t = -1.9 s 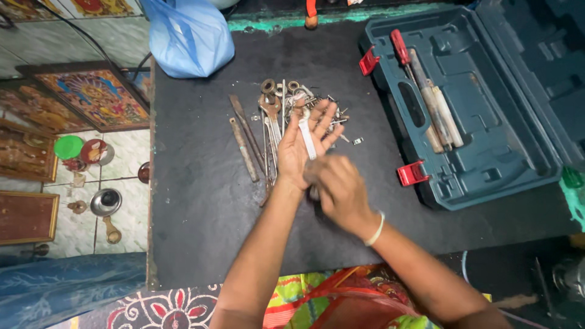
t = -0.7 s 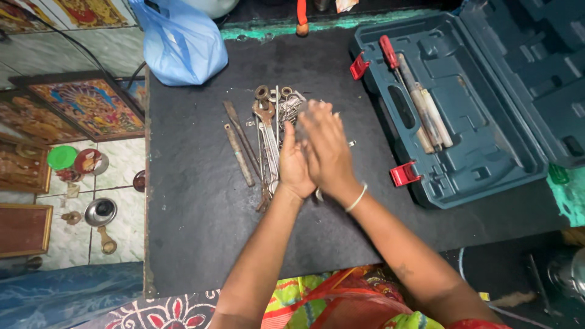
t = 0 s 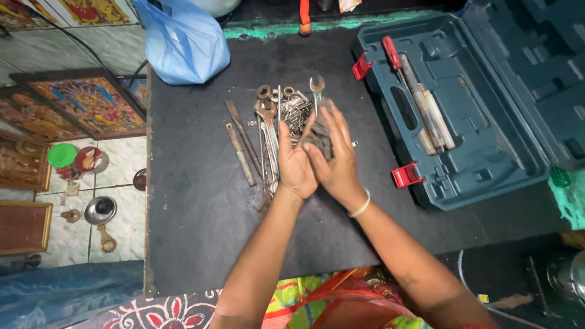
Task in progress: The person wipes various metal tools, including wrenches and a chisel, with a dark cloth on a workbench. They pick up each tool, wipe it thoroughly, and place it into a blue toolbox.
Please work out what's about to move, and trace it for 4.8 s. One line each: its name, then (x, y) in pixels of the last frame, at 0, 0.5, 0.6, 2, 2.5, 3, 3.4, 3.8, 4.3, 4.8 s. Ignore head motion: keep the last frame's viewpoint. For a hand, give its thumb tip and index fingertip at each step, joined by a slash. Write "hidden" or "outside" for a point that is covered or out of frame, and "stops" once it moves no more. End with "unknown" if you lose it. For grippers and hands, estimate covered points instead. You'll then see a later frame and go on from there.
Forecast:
silver open-ended wrench: (317, 117) (345, 139) (342, 144) (314, 192) (313, 183) (375, 157) (390, 145) (384, 123) (364, 153) (273, 158)
dark cloth: (319, 140) (349, 160) (346, 163) (349, 178) (316, 180) (377, 138) (392, 131) (424, 109) (359, 144) (310, 205)
left hand: (279, 125)/(321, 110) (335, 135)/(338, 115) (336, 135)/(342, 119) (309, 129)/(346, 136) (300, 125)/(319, 129) (340, 140)/(345, 149) (377, 176)/(366, 190) (359, 153)/(359, 164) (330, 131)/(337, 130) (237, 114)/(263, 129)
right hand: (310, 142)/(325, 108) (343, 143)/(339, 136) (344, 142)/(337, 142) (352, 156)/(339, 147) (313, 200)/(310, 148) (376, 126)/(378, 118) (422, 103)/(405, 114) (462, 93)/(439, 90) (368, 115)/(356, 130) (299, 193)/(304, 200)

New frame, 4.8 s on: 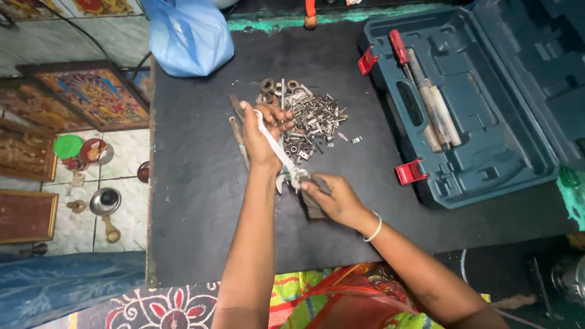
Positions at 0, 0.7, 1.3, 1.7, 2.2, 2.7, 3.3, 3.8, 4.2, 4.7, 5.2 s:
silver open-ended wrench: (277, 148) (303, 119) (462, 95) (449, 101) (438, 110) (437, 105) (445, 112) (436, 120) stops
dark cloth: (314, 196) (362, 138) (368, 128) (376, 126) (371, 127) (368, 126) (371, 127) (383, 123) (399, 113) (397, 110) (333, 147)
short rusty metal punch: (239, 142) (239, 142) (239, 142) (239, 142) (239, 142) (239, 142) (239, 142) (239, 142) (239, 142) (254, 122) (329, 122)
left hand: (241, 103)/(267, 119) (316, 112)/(324, 133) (482, 87)/(476, 82) (465, 95)/(456, 60) (451, 109)/(464, 89) (454, 125)/(451, 69) (464, 136)/(467, 78) (354, 86)/(349, 55) (246, 126)/(239, 124) (273, 122)/(264, 105) (336, 116)/(342, 99)
right hand: (303, 184)/(307, 191) (365, 115)/(368, 133) (362, 124)/(357, 122) (373, 114)/(368, 109) (367, 116)/(365, 120) (364, 120)/(366, 113) (366, 118)/(363, 123) (381, 112)/(385, 112) (390, 125)/(412, 102) (394, 117)/(407, 99) (347, 162)/(336, 144)

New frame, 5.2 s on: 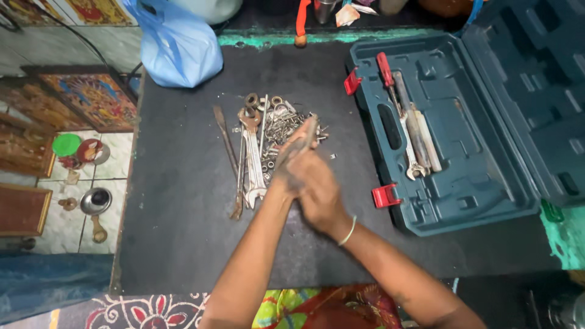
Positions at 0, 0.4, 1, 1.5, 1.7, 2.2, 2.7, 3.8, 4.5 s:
dark cloth: (291, 169) (345, 137) (345, 153) (375, 149) (379, 153) (338, 164) (326, 178) (353, 145) (353, 157)
short rusty metal punch: (306, 142) (336, 176) (324, 161) (361, 179) (374, 166) (346, 139) (317, 153) (340, 188) (321, 164)
left hand: (303, 138)/(312, 121) (338, 156)/(348, 150) (329, 147)/(326, 135) (356, 166)/(350, 149) (366, 183)/(361, 151) (324, 156)/(320, 129) (309, 138)/(321, 138) (347, 162)/(355, 169) (320, 145)/(328, 143)
right hand: (305, 185)/(293, 167) (353, 149)/(347, 125) (360, 147)/(359, 127) (383, 140)/(370, 134) (397, 140)/(372, 144) (331, 160)/(328, 156) (329, 159)/(316, 168) (360, 149)/(366, 136) (356, 155)/(367, 145)

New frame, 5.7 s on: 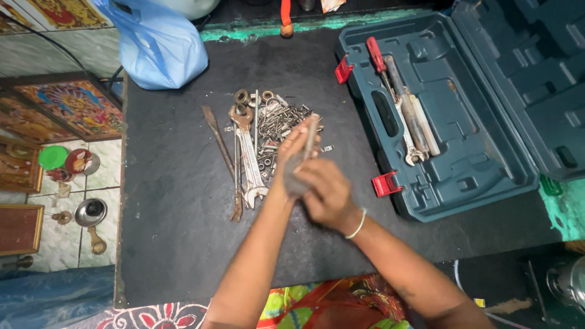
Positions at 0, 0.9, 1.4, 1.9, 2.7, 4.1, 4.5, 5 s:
dark cloth: (297, 175) (295, 197) (307, 151) (324, 145) (339, 165) (360, 142) (360, 143) (361, 147)
short rusty metal punch: (309, 148) (285, 139) (309, 158) (326, 173) (323, 149) (389, 70) (385, 75) (378, 74)
left hand: (305, 128)/(314, 117) (276, 121)/(279, 104) (304, 131)/(309, 121) (331, 140)/(327, 123) (321, 134)/(327, 122) (395, 36)/(387, 23) (385, 57)/(381, 47) (373, 124)/(365, 119)
right hand: (307, 185)/(300, 171) (304, 189)/(299, 175) (312, 167)/(306, 148) (329, 150)/(336, 119) (332, 145)/(332, 154) (346, 135)/(353, 126) (345, 133)/(352, 123) (352, 126)/(358, 115)

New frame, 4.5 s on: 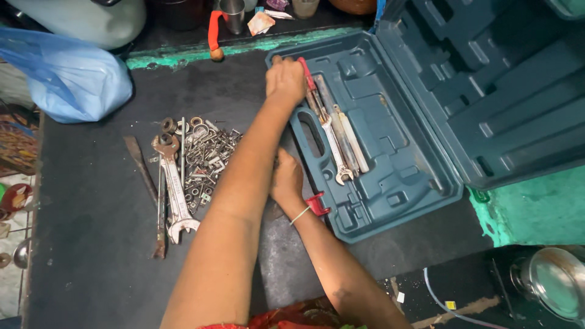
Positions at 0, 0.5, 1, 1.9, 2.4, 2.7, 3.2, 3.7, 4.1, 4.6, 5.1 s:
dark cloth: (277, 169) (274, 173) (263, 187) (252, 176) (230, 219) (236, 218) (163, 215) (162, 233) (218, 148) (216, 139) (203, 186)
long flat chisel: (145, 176) (145, 176) (145, 176) (145, 180) (126, 181) (167, 174) (230, 181) (216, 177) (232, 190) (236, 198) (232, 195)
left hand: (301, 80)/(297, 71) (268, 154)/(261, 149) (218, 239)/(224, 237) (139, 190)/(118, 185) (92, 166)/(93, 170) (132, 165)/(147, 160) (209, 174)/(219, 180) (184, 170)/(201, 163) (209, 177)/(225, 176) (218, 185)/(222, 181) (174, 177)/(214, 176)
right hand: (259, 160)/(267, 149) (260, 155)/(269, 142) (269, 165)/(268, 151) (261, 172)/(265, 162) (237, 249)/(229, 223) (245, 232)/(228, 216) (174, 221)/(158, 208) (172, 253)/(151, 245) (230, 156)/(219, 139) (218, 146)/(221, 131) (210, 199)/(197, 184)

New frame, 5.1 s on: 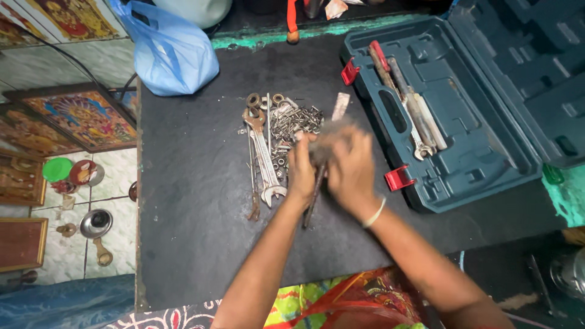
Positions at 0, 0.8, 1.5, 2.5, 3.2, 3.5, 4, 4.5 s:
dark cloth: (331, 142) (356, 117) (343, 132) (337, 152) (315, 204) (305, 135) (337, 199) (374, 149)
long flat chisel: (324, 162) (350, 141) (347, 129) (261, 152) (278, 151) (305, 155) (293, 144) (315, 144)
left hand: (298, 134)/(325, 138) (341, 155)/(342, 149) (325, 150)/(308, 114) (218, 127)/(238, 130) (251, 131)/(261, 107) (292, 140)/(309, 121) (271, 128)/(285, 118) (315, 140)/(326, 132)
right hand: (334, 155)/(328, 139) (366, 128)/(370, 99) (384, 111)/(352, 109) (335, 157)/(323, 148) (324, 207)/(316, 193) (313, 145)/(311, 119) (328, 190)/(331, 178) (392, 136)/(369, 132)

